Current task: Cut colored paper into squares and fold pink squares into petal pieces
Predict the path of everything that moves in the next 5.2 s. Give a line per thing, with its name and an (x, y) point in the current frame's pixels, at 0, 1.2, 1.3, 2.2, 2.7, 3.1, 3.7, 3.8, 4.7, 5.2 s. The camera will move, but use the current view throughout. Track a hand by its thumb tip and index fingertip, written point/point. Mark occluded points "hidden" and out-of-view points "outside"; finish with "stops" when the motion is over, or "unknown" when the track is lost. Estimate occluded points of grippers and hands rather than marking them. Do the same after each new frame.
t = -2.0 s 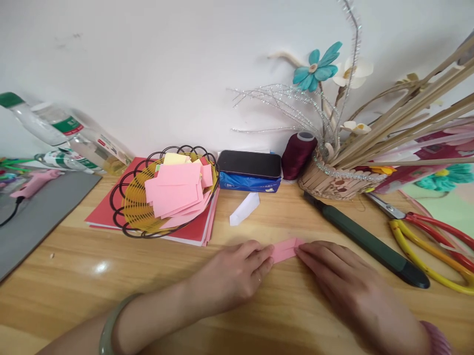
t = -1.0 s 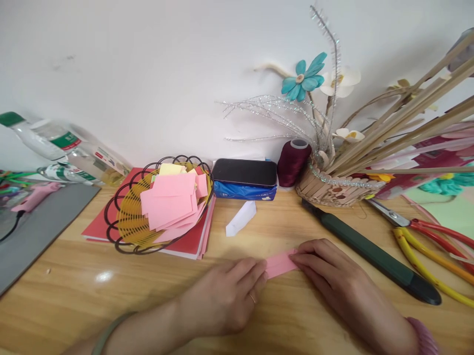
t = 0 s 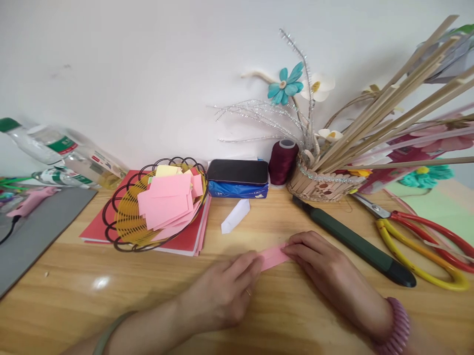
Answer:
narrow folded pink paper strip: (273, 256) (272, 257) (271, 259) (265, 261) (267, 262) (265, 261) (268, 263) (270, 265) (272, 275) (274, 268)
left hand: (251, 285)/(260, 270) (253, 282)/(259, 269) (256, 277)/(261, 268) (250, 257)/(248, 254) (253, 264)/(251, 262) (251, 258)/(252, 264) (254, 262)/(248, 266) (255, 264)/(247, 268) (270, 280)/(270, 281) (255, 268)/(259, 278)
right hand: (298, 253)/(284, 254) (304, 270)/(284, 258) (296, 270)/(283, 263) (284, 255)/(282, 258) (286, 260)/(286, 267) (288, 264)/(281, 268) (286, 268)/(282, 272) (287, 266)/(283, 271) (278, 277)/(274, 283) (291, 267)/(288, 271)

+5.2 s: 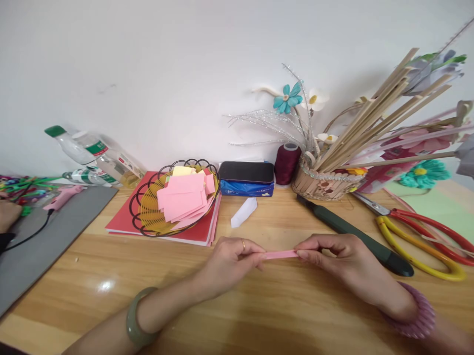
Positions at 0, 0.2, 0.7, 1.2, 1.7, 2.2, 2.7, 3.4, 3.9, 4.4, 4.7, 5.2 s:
narrow folded pink paper strip: (281, 254) (283, 251) (278, 245) (276, 246) (282, 245) (281, 250) (310, 202) (289, 196) (284, 225) stops
pink paper square: (185, 192) (185, 192) (185, 192) (185, 192) (185, 192) (185, 192) (185, 192) (192, 191) (183, 195) (295, 291) (289, 265) (289, 263)
left hand: (263, 254)/(267, 265) (263, 253)/(266, 260) (275, 258)/(267, 238) (265, 242)/(263, 239) (262, 245)/(258, 245) (270, 254)/(267, 253) (256, 246)/(259, 250) (187, 190)/(191, 181) (174, 179)/(188, 173) (276, 279)/(284, 278) (275, 263)/(280, 252) (274, 255)/(271, 244)
right hand: (295, 251)/(293, 257) (302, 247)/(300, 251) (297, 247)/(297, 252) (288, 258)/(293, 265) (312, 236)/(301, 236) (297, 251)/(295, 261) (339, 221)/(329, 200) (296, 217)/(288, 206) (318, 252)/(290, 232) (303, 300)/(286, 271) (304, 267)/(299, 276) (316, 278)/(295, 258)

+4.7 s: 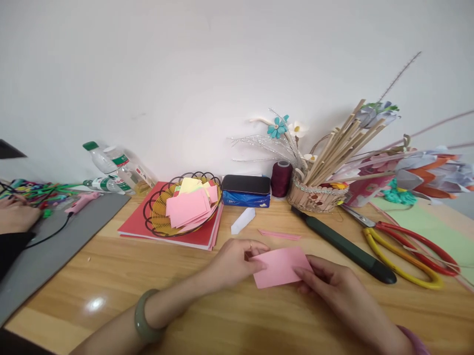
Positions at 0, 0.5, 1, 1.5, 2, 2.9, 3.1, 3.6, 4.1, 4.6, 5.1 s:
left hand: (269, 266)/(274, 256) (268, 258)/(266, 250) (267, 285)/(269, 274) (263, 264)/(266, 268) (258, 266)/(256, 268) (252, 262)/(256, 257) (253, 263)/(257, 262) (260, 257)/(265, 265) (255, 258)/(265, 263) (255, 257)/(263, 262) (258, 255)/(263, 257)
right hand: (294, 268)/(290, 279) (305, 279)/(286, 260) (299, 282)/(293, 280) (298, 267)/(295, 263) (300, 263)/(303, 259) (299, 260)/(304, 260) (298, 257)/(307, 262) (298, 257)/(308, 264) stops

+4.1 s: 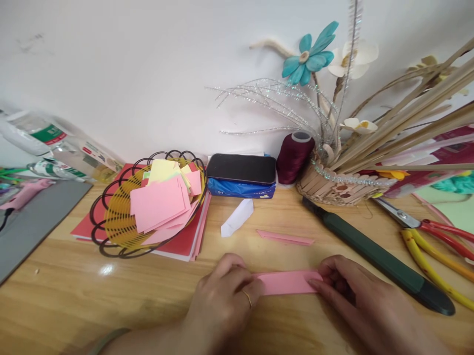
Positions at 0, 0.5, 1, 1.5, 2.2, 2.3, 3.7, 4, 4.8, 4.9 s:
left hand: (253, 278)/(266, 284) (252, 276)/(264, 282) (257, 284)/(264, 279) (255, 296)/(265, 286) (252, 297)/(263, 284) (250, 297)/(263, 284) (258, 321)/(269, 298) (259, 322)/(271, 301) (271, 294)/(274, 295) (273, 291)/(273, 289)
right hand: (313, 276)/(324, 284) (313, 278)/(323, 284) (314, 277)/(324, 284) (314, 279)/(324, 284) (314, 279)/(324, 285) (315, 279)/(323, 286) (322, 276)/(326, 281) (320, 275)/(323, 279) (323, 278)/(329, 284) (324, 278)/(328, 286)

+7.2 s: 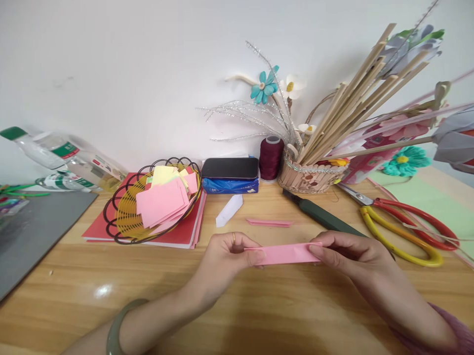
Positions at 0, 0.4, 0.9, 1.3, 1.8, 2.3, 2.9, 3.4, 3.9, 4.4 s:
left hand: (272, 253)/(261, 258) (268, 256)/(261, 259) (265, 258)/(259, 255) (262, 265)/(276, 271) (267, 266)/(271, 272) (264, 262)/(263, 272) (265, 269)/(274, 268) (265, 273)/(266, 272) (283, 264)/(288, 258) (272, 275)/(276, 270)
right hand: (307, 247)/(310, 259) (309, 251)/(309, 260) (308, 239)/(307, 253) (298, 239)/(293, 242) (292, 233)/(290, 236) (293, 231)/(294, 240) (295, 271)/(281, 249) (306, 282)/(287, 245) (303, 286)/(288, 246) (305, 280)/(288, 246)

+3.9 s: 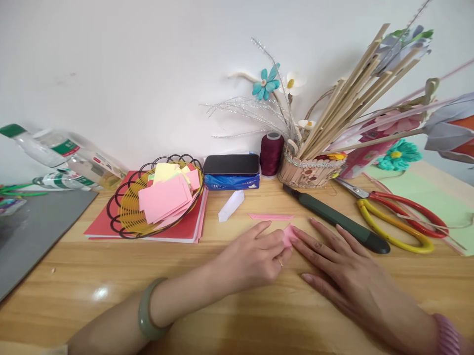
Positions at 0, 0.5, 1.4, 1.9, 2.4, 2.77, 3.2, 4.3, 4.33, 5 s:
pink paper square: (285, 243) (280, 246) (279, 250) (278, 248) (282, 258) (269, 256) (286, 262) (284, 251) stops
left hand: (285, 255)/(290, 249) (276, 265)/(279, 261) (255, 281)/(267, 270) (252, 275)/(263, 265) (277, 254)/(284, 251) (273, 264)/(276, 253) (284, 259)/(287, 271) (267, 287)/(270, 280) (266, 288)/(270, 279) (270, 298)/(277, 274)
right hand: (305, 276)/(290, 238) (306, 270)/(290, 238) (307, 284)/(288, 248) (314, 268)/(301, 240) (295, 276)/(280, 269) (291, 265)/(285, 252) (295, 266)/(278, 254) (290, 275)/(294, 281) (290, 275)/(294, 281) (288, 264)/(293, 276)

